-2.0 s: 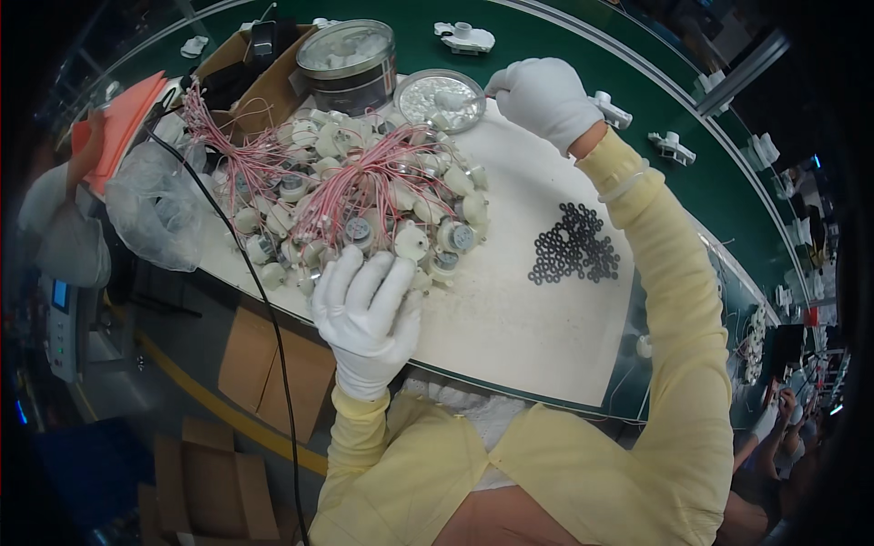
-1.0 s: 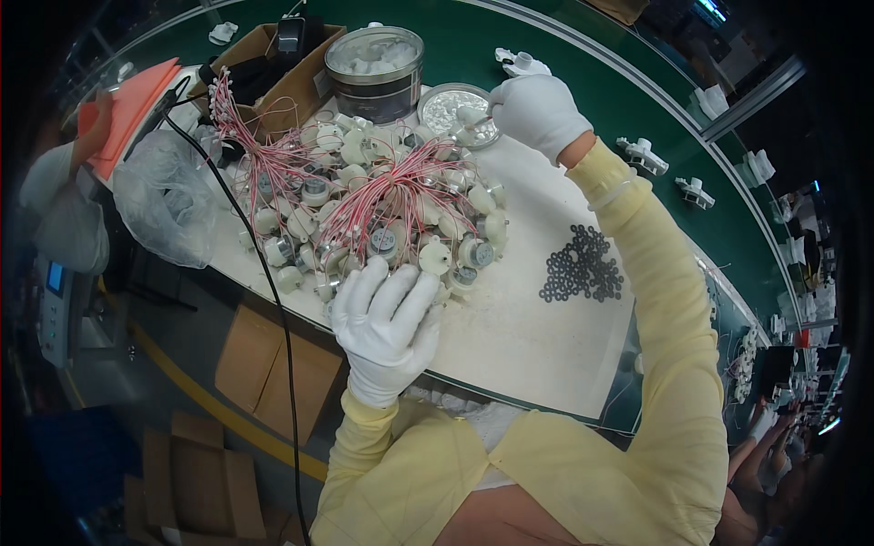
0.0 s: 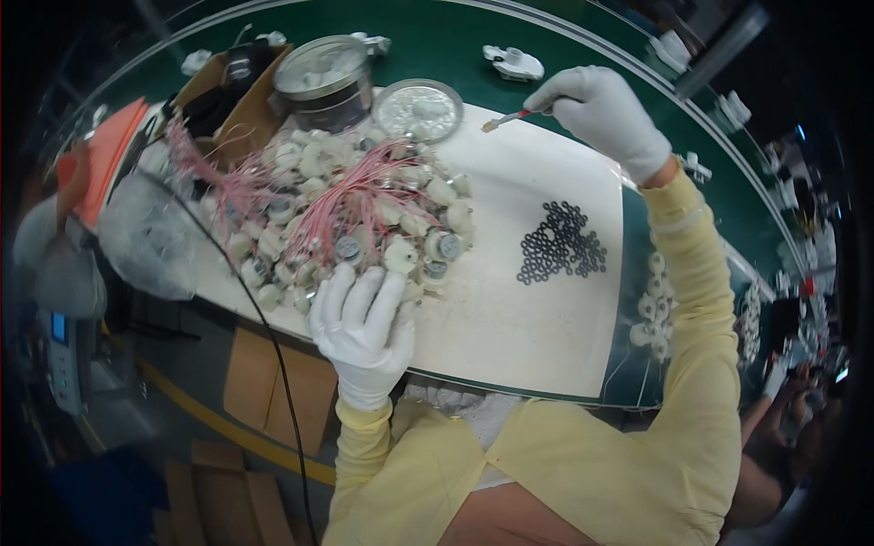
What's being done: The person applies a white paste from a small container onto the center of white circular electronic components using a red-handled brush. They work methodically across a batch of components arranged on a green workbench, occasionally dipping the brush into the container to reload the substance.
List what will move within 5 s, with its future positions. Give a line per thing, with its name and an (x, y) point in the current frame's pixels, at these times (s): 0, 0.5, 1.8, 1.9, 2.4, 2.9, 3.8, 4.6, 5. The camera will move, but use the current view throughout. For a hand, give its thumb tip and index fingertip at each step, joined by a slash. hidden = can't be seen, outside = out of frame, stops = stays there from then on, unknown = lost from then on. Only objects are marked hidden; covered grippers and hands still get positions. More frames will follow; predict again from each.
small red-handled brush: (520, 115) (716, 316) (705, 336) (704, 336) (706, 337) (706, 336) (707, 335) (695, 335) (697, 336)
left hand: (398, 308)/(396, 278) (356, 297)/(353, 271) (339, 293)/(323, 266) stops
right hand: (564, 106)/(538, 105) (738, 329)/(731, 319) (720, 349)/(716, 335) (719, 350)/(716, 336) (718, 357)/(719, 336) (718, 355)/(720, 335) (720, 355)/(720, 335) (707, 351)/(709, 334) (708, 354)/(710, 334)

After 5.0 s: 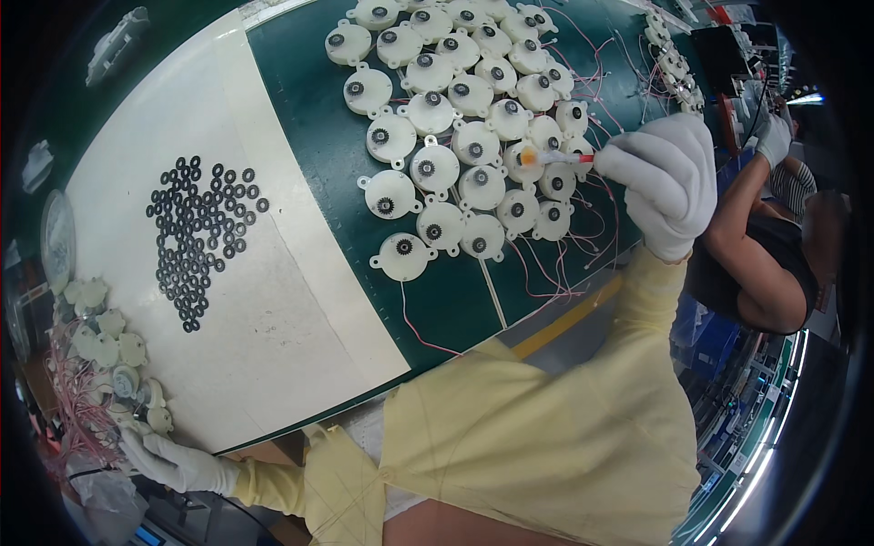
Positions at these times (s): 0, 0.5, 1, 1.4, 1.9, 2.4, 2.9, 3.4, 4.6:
small red-handled brush: (580, 158) (586, 161) (630, 140) (614, 130) (623, 133) (629, 149) (613, 169) (610, 170) (601, 196)
right hand: (623, 180)/(608, 151) (627, 186)/(616, 154) (668, 169)/(657, 143) (652, 154)/(640, 132) (657, 159)/(647, 139) (663, 176)/(654, 155) (649, 193)/(640, 174) (646, 195)/(640, 176) (631, 211)/(628, 200)

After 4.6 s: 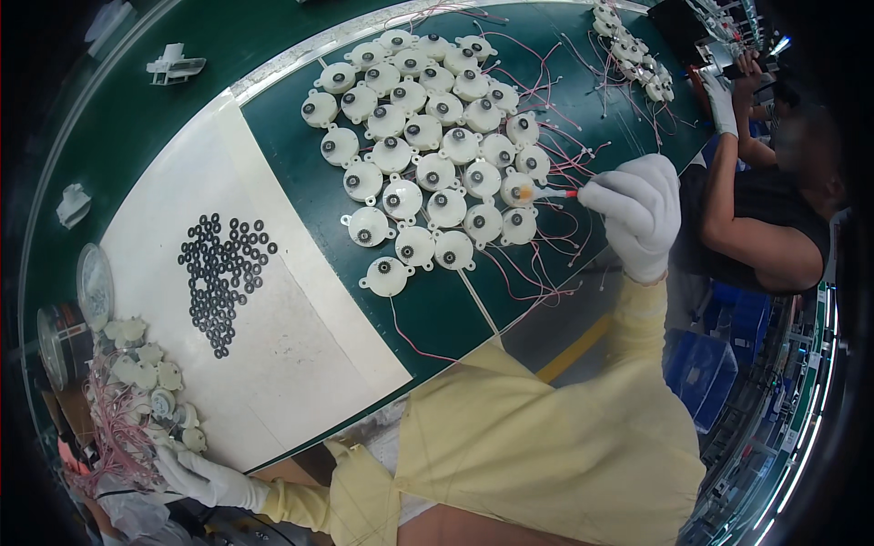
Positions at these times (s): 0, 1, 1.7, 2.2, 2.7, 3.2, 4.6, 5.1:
small red-handled brush: (567, 194) (562, 222) (565, 212) (562, 212) (537, 210) (534, 205) (505, 233) (506, 237)
right hand: (601, 202)/(590, 191) (614, 228)/(579, 212) (611, 204)/(589, 190) (607, 204)/(588, 190) (585, 200)/(562, 186) (578, 194)/(555, 182) (544, 219)/(523, 211) (546, 225)/(522, 212)

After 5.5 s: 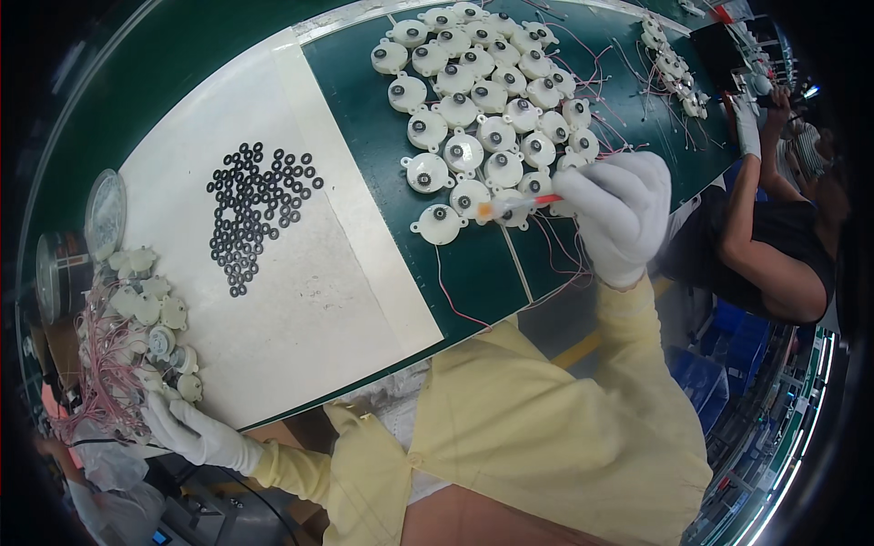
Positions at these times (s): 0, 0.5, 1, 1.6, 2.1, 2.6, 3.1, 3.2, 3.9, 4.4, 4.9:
small red-handled brush: (538, 201) (509, 194) (531, 184) (532, 181) (518, 183) (518, 194) (534, 191) (518, 193) (547, 184) (495, 198) (495, 198)
right hand: (574, 197)/(563, 178) (546, 185)/(530, 168) (573, 178)/(554, 158) (580, 179)/(555, 155) (586, 182)/(567, 172) (590, 188)/(573, 181) (605, 192)/(591, 183) (594, 192)/(576, 186) (614, 195)/(597, 182) (566, 189)/(547, 185) (570, 192)/(549, 190)

